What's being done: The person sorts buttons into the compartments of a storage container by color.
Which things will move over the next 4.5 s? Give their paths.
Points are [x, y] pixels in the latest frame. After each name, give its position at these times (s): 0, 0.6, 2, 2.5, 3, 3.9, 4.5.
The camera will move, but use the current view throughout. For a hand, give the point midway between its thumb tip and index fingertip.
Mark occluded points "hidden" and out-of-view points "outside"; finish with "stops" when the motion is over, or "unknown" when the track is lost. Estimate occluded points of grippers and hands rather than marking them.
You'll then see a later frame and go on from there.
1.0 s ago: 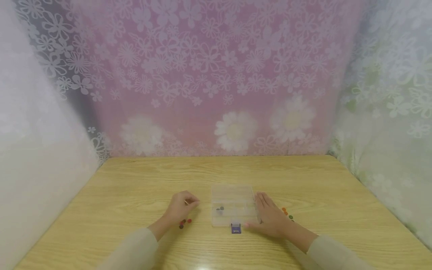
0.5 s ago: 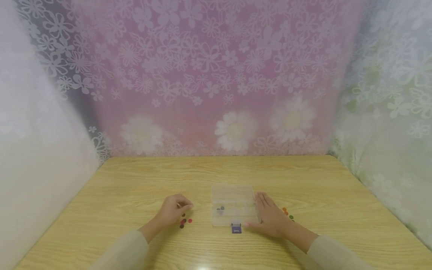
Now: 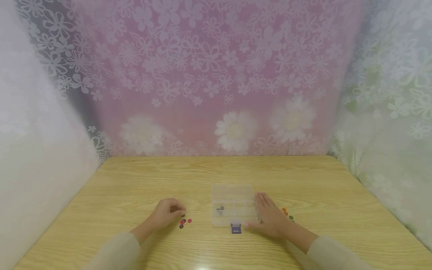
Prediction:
dark purple button: [183, 215] [183, 215] [184, 212] [187, 210] [192, 208] [209, 207] [219, 212]
left hand: [190, 211] [188, 214] [189, 213] [192, 211] [196, 208] [213, 207] [221, 211]

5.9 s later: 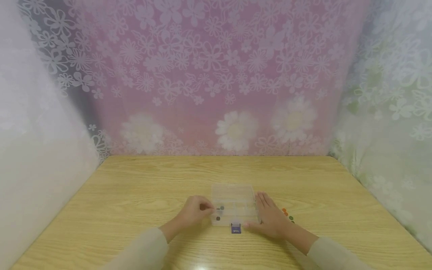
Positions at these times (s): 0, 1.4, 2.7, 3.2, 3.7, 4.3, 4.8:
dark purple button: [184, 220] [184, 220] [185, 220] [186, 217] [190, 213] [198, 211] [211, 209]
left hand: [219, 210] [191, 217] [190, 221] [190, 218] [193, 214] [203, 210] [214, 209]

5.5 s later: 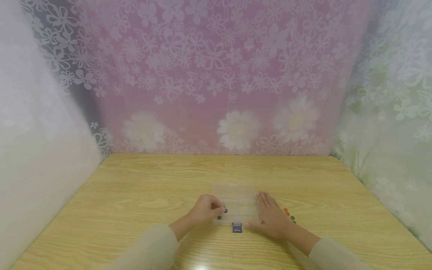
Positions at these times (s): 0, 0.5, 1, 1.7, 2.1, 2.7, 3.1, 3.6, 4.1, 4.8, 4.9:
dark purple button: [182, 225] [182, 225] [182, 225] [182, 225] [182, 225] [182, 225] [182, 225] [182, 225] [182, 224] [189, 218] [191, 218]
left hand: [229, 211] [229, 215] [228, 211] [211, 209] [204, 211] [194, 216] [190, 221] [189, 224] [188, 224] [194, 219] [195, 218]

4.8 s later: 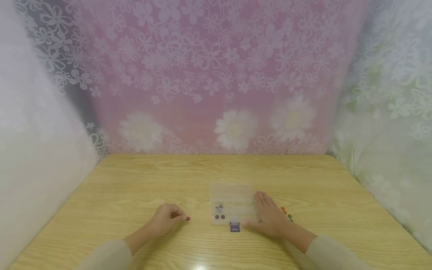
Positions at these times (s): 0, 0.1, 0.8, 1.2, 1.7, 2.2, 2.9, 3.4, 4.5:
dark purple button: [187, 218] [188, 218] [199, 213] [207, 212] [216, 212] [221, 216] [219, 218] stops
left hand: [192, 219] [193, 218] [203, 213] [211, 211] [220, 211] [225, 215] [223, 214] [207, 210] [188, 218]

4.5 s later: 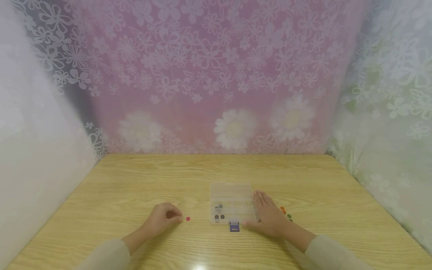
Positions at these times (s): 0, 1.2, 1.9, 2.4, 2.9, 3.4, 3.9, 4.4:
pink button: [180, 221] [182, 219] [189, 212] [198, 207] [205, 204] [218, 202] [230, 201] [237, 201]
left hand: [187, 218] [187, 217] [195, 212] [203, 207] [210, 204] [223, 202] [234, 200] [241, 201]

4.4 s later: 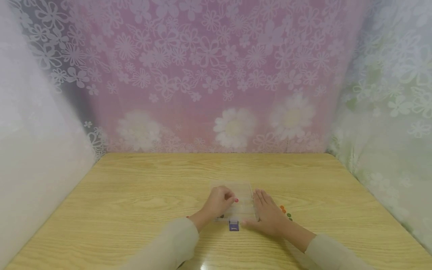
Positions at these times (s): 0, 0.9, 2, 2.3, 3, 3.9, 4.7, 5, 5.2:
pink button: [188, 217] [188, 217] [188, 217] [188, 217] [188, 217] [187, 218] [190, 213] [193, 211] [198, 209]
left hand: [241, 200] [240, 202] [215, 201] [207, 205] [194, 212] [193, 217] [195, 214] [198, 211] [202, 209]

